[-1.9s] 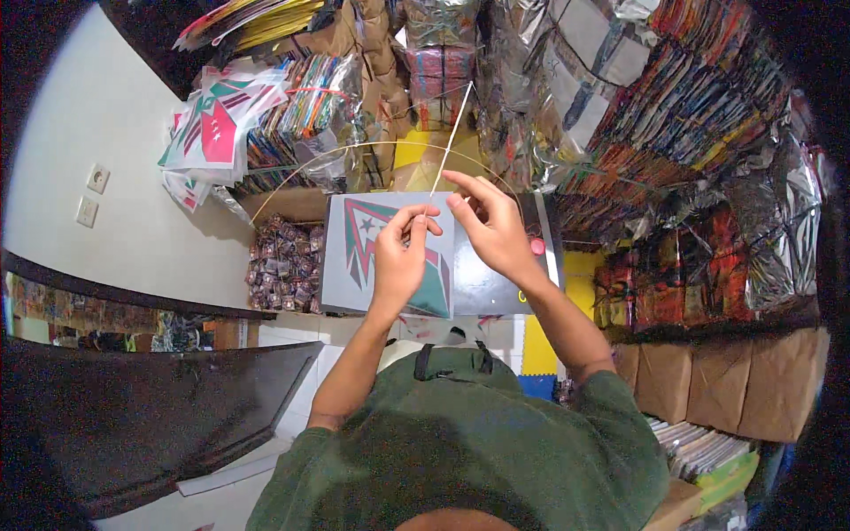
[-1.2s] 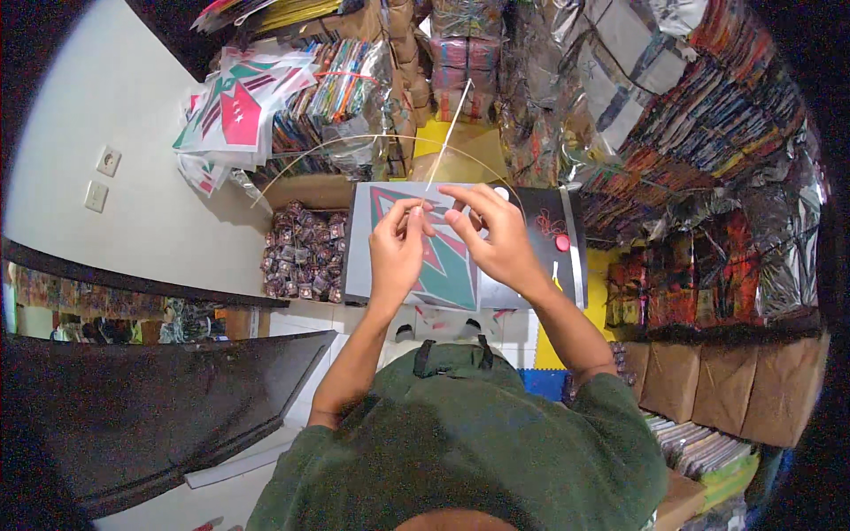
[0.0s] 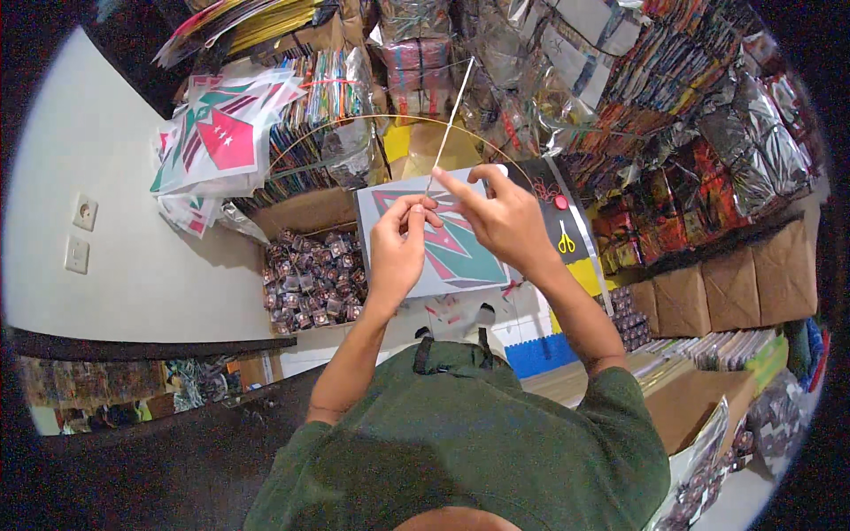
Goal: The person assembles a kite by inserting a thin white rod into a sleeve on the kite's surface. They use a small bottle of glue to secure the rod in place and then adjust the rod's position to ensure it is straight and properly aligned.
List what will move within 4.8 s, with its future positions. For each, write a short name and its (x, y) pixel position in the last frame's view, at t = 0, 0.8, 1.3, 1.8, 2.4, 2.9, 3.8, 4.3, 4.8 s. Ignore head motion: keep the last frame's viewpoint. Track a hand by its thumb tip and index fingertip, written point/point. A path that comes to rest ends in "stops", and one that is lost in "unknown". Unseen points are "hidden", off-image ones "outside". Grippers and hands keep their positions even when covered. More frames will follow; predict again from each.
bamboo kite frame (white rod with curved cross spar): (449, 127) (447, 125) (404, 130) (385, 146) (384, 138) (389, 124) (395, 114) (406, 113) (443, 105)
left hand: (420, 205)/(433, 204) (420, 203)/(432, 201) (410, 192)/(413, 185) (400, 200)/(401, 200) (400, 203)/(398, 200) (389, 199)/(394, 196) (373, 206)/(383, 201) (379, 208)/(390, 205) (411, 201)/(419, 197)
right hand: (459, 209)/(437, 177) (457, 203)/(439, 167) (534, 134)/(532, 123) (499, 192)/(497, 183) (498, 186)/(497, 180) (510, 118)/(506, 103) (405, 217)/(382, 185) (412, 211)/(390, 176) (448, 192)/(430, 154)

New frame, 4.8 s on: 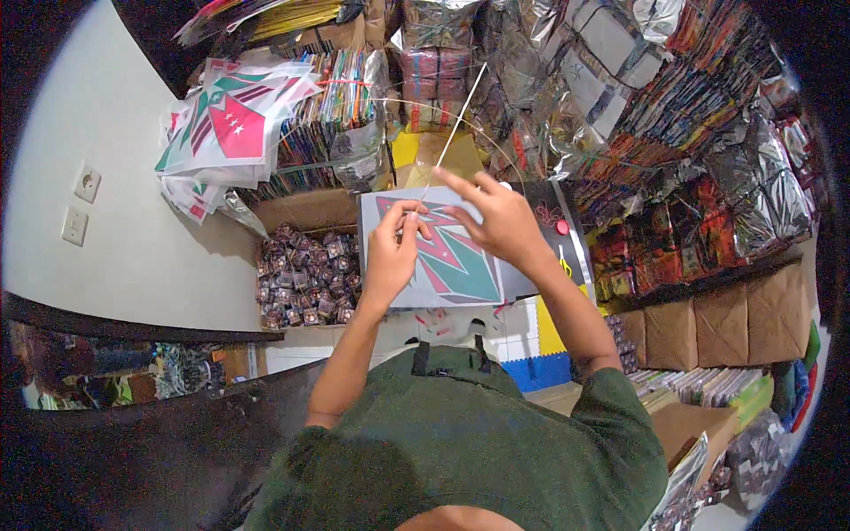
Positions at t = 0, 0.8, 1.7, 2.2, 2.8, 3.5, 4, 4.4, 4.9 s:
bamboo kite frame (white rod with curved cross spar): (458, 122) (527, 115) (507, 115) (468, 99) (444, 102) (441, 99) (490, 85) (504, 83) (517, 105)
left hand: (415, 215)/(423, 211) (500, 194)/(505, 184) (466, 192)/(472, 189) (428, 197)/(436, 194) (397, 214)/(409, 210) (413, 211)/(421, 204) (467, 192)/(471, 187) (494, 185)/(500, 183) (493, 199)/(498, 198)
right hand: (454, 210)/(440, 171) (563, 180)/(564, 138) (494, 202)/(481, 166) (460, 215)/(442, 180) (426, 233)/(407, 200) (438, 230)/(418, 200) (484, 213)/(471, 178) (523, 196)/(505, 170) (541, 190)/(514, 170)

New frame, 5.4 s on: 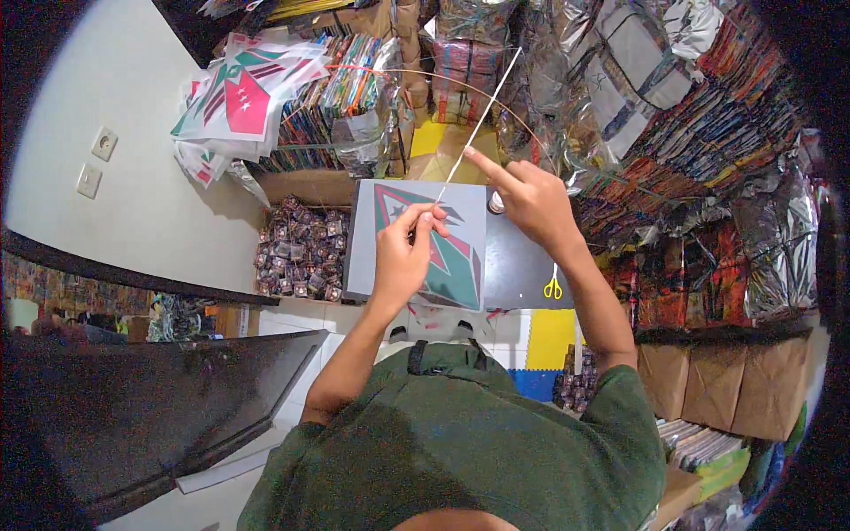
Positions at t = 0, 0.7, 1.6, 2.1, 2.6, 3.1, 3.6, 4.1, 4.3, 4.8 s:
bamboo kite frame (white rod with curved cross spar): (486, 112) (451, 112) (419, 125) (444, 115) (487, 96) (531, 102) (513, 98) (484, 93) (467, 92) (443, 112)
left hand: (428, 212)/(440, 212) (381, 218)/(395, 217) (354, 226)/(366, 225) (377, 226)/(392, 229) (435, 207)/(448, 209) (472, 205)/(481, 205) (465, 206)/(474, 207) (430, 207)/(440, 205) (411, 211)/(421, 207) (379, 218)/(390, 223)
right hand: (500, 189)/(465, 157) (426, 223)/(394, 195) (384, 234)/(378, 201) (416, 236)/(393, 197) (483, 217)/(469, 178) (516, 216)/(487, 191) (505, 214)/(493, 182) (457, 219)/(451, 182) (434, 231)/(428, 193) (415, 235)/(381, 204)

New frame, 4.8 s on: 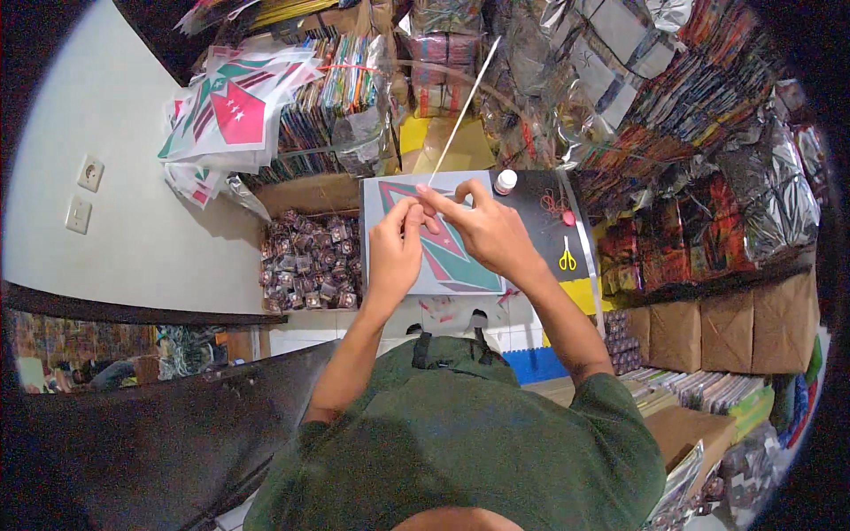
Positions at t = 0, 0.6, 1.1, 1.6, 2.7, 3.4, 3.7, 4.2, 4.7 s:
bamboo kite frame (white rod with curved cross spar): (471, 96) (434, 92) (450, 104) (451, 101) (518, 72) (550, 69) (547, 65) (520, 67) (438, 93)
left hand: (420, 205)/(429, 210) (394, 219)/(407, 222) (393, 222)/(407, 226) (401, 223)/(414, 226) (475, 182)/(481, 187) (520, 171)/(523, 174) (513, 168)/(515, 171) (461, 189)/(468, 183) (408, 210)/(418, 208)
right hand: (454, 218)/(421, 190) (430, 242)/(409, 208) (425, 245)/(406, 215) (426, 245)/(413, 217) (507, 204)/(509, 163) (554, 175)/(542, 150) (547, 178)/(534, 152) (507, 186)/(491, 145) (447, 224)/(427, 191)

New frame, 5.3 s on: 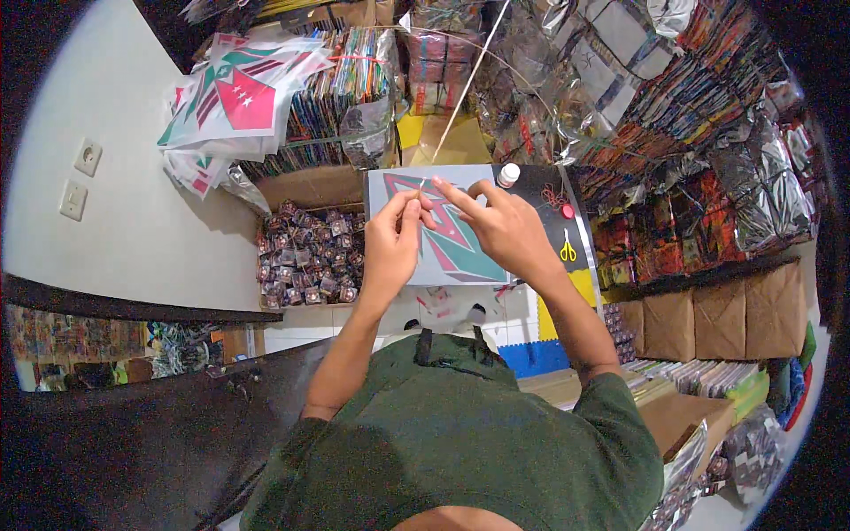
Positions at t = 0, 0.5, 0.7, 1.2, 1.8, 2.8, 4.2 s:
bamboo kite frame (white rod with curved cross spar): (475, 69) (486, 79) (482, 83) (503, 72) (508, 100) (498, 118) (445, 205)
left hand: (417, 200)/(430, 203) (424, 201)/(434, 199) (429, 200)/(438, 200) (452, 184)/(460, 190) (478, 187)/(482, 193) (448, 201)/(435, 188) (451, 263)/(453, 258)
right hand: (471, 213)/(435, 182) (478, 206)/(442, 179) (475, 213)/(441, 191) (523, 175)/(519, 133) (554, 150)/(575, 128) (545, 161)/(560, 136) (540, 216)/(568, 209)

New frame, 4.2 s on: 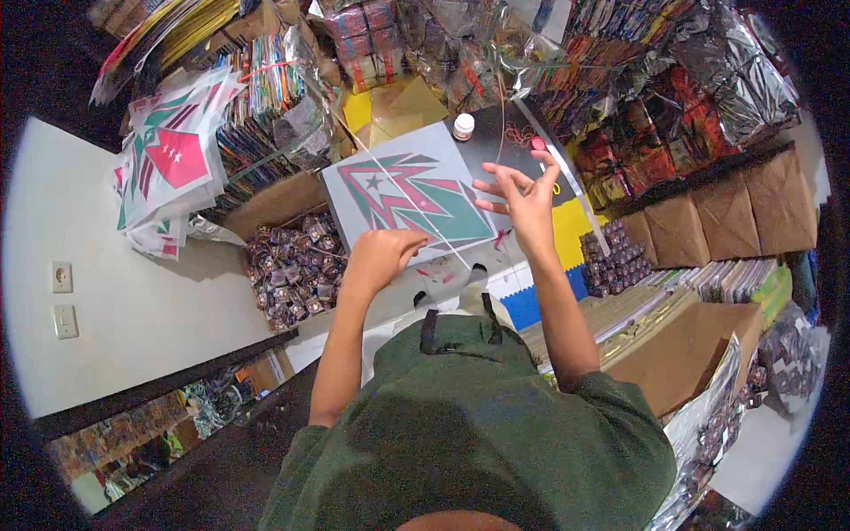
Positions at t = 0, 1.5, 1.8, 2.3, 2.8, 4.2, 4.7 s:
bamboo kite frame (white rod with curved cross spar): (396, 189) (352, 210) (376, 233) (435, 232) (428, 235) (430, 244) (430, 245)
left hand: (420, 247)/(422, 240) (383, 215)/(385, 212) (404, 237)/(405, 236) (446, 255)/(448, 255) (438, 255)/(439, 255) (432, 268)/(434, 268) (431, 269)/(432, 270)
right hand: (497, 170)/(528, 153) (467, 135)/(469, 119) (461, 138)/(459, 131) (459, 136)/(464, 131) (479, 137)/(480, 130) (482, 214)/(476, 199) (483, 212)/(477, 197)

